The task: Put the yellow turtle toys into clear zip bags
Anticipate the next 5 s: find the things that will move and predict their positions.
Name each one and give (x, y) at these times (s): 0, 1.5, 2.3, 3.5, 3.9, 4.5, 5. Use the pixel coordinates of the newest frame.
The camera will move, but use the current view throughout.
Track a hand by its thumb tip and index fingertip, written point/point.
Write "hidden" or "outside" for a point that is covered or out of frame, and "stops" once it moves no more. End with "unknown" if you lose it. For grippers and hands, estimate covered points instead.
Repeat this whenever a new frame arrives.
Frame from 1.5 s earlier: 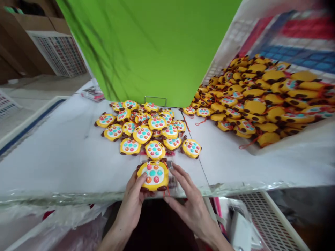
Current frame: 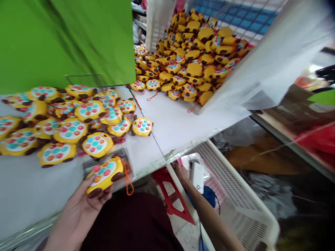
yellow turtle toy: hidden (93, 176) (90, 179) (85, 189) (80, 192) (90, 186) (90, 170)
small thin hand tool: hidden (108, 171) (102, 174) (167, 169) (179, 166) hidden hidden
right hand: (173, 166)/(174, 165) (108, 177)/(99, 170) (100, 178)/(98, 184) (158, 170)/(158, 171) (179, 171)/(181, 171) (109, 187)/(106, 168) (113, 173)/(111, 147)

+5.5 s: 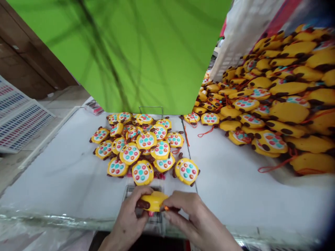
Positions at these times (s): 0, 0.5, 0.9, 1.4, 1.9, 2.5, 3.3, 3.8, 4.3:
yellow turtle toy: (154, 202) (144, 179) (135, 192) (114, 195) (160, 171) hidden hidden hidden hidden
yellow turtle toy: (142, 172) (142, 172) (142, 172) (142, 172) (142, 172) (143, 165) (150, 172) (147, 186) (144, 208)
clear plastic bag: hidden hidden hidden hidden (131, 203) (131, 203) (134, 201) (123, 201) (129, 201)
left hand: (143, 210)/(151, 194) (139, 184)/(139, 167) (131, 199)/(134, 177) (108, 198)/(120, 178) (130, 197)/(136, 192) (138, 207)/(144, 204) (140, 194)/(146, 194) (123, 180)/(126, 176) (133, 178)/(135, 185)
right hand: (164, 212)/(158, 216) (152, 200)/(147, 210) (158, 183)/(156, 169) (120, 185)/(125, 173) (160, 174)/(164, 167) (142, 172)/(141, 160) (150, 176)/(153, 166) (147, 185)/(146, 174) (143, 197)/(139, 191)

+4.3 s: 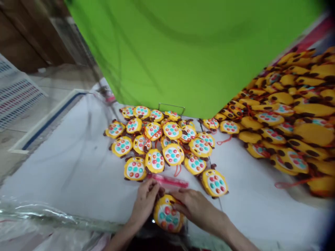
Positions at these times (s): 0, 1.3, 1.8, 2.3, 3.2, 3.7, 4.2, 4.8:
yellow turtle toy: (169, 213) (167, 225) (166, 226) (166, 223) (165, 225) hidden hidden hidden
yellow turtle toy: (214, 183) (214, 183) (214, 183) (214, 183) (214, 183) (214, 183) (212, 182) (190, 184)
clear plastic bag: (167, 211) (166, 220) (166, 222) (168, 217) (167, 220) hidden hidden hidden
left hand: (160, 183)/(162, 189) (155, 188)/(156, 190) (157, 193)/(164, 196) (154, 191)/(155, 195) (151, 196)/(151, 197) unknown
right hand: (173, 204)/(167, 197) (164, 197)/(163, 198) (158, 188)/(156, 190) (237, 206)/(236, 208) (187, 200)/(185, 203) (212, 192)/(204, 189) (213, 167)/(211, 168) (210, 176)/(206, 175)

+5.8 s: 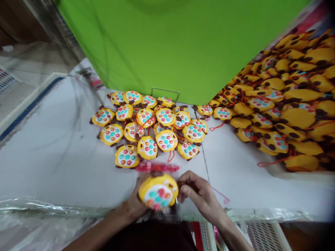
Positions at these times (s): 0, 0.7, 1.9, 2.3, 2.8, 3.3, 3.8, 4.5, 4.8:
yellow turtle toy: (159, 192) (161, 179) (160, 196) (161, 197) (158, 209) (157, 209) (158, 207) stops
thin pink peel strip: hidden hidden hidden hidden hidden hidden (195, 174) (216, 180) (216, 180)
right hand: (179, 185)/(178, 187) (179, 181)/(177, 181) (168, 192)/(172, 193) (166, 193)/(163, 194) (159, 188)/(156, 189) (153, 177)/(150, 178) (209, 172)/(209, 174) (173, 181)/(173, 181) (178, 182)/(178, 185)

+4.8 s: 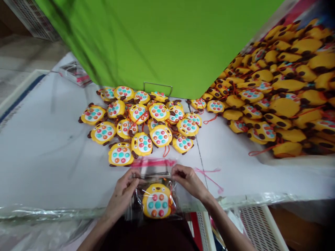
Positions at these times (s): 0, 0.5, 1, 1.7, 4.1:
yellow turtle toy: (157, 201) (155, 201) outside hidden hidden
yellow turtle toy: (142, 144) (142, 144) (140, 144) (145, 173) (158, 185)
clear plastic bag: (155, 199) (154, 198) outside hidden hidden
left hand: (139, 178)/(140, 178) (139, 184)/(138, 186) (74, 162)/(76, 155) (137, 174)/(140, 161) unknown
right hand: (174, 177)/(174, 179) (183, 173)/(176, 178) (142, 147)/(140, 146) (152, 160)/(147, 146) (176, 181)/(172, 182)

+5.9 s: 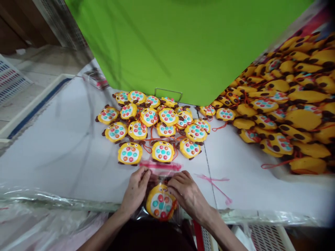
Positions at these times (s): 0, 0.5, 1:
left hand: (153, 171)/(155, 176) (153, 177)/(158, 183) (151, 176)/(152, 181)
right hand: (168, 187)/(168, 191) (155, 177)/(152, 177) (212, 177)/(211, 180)

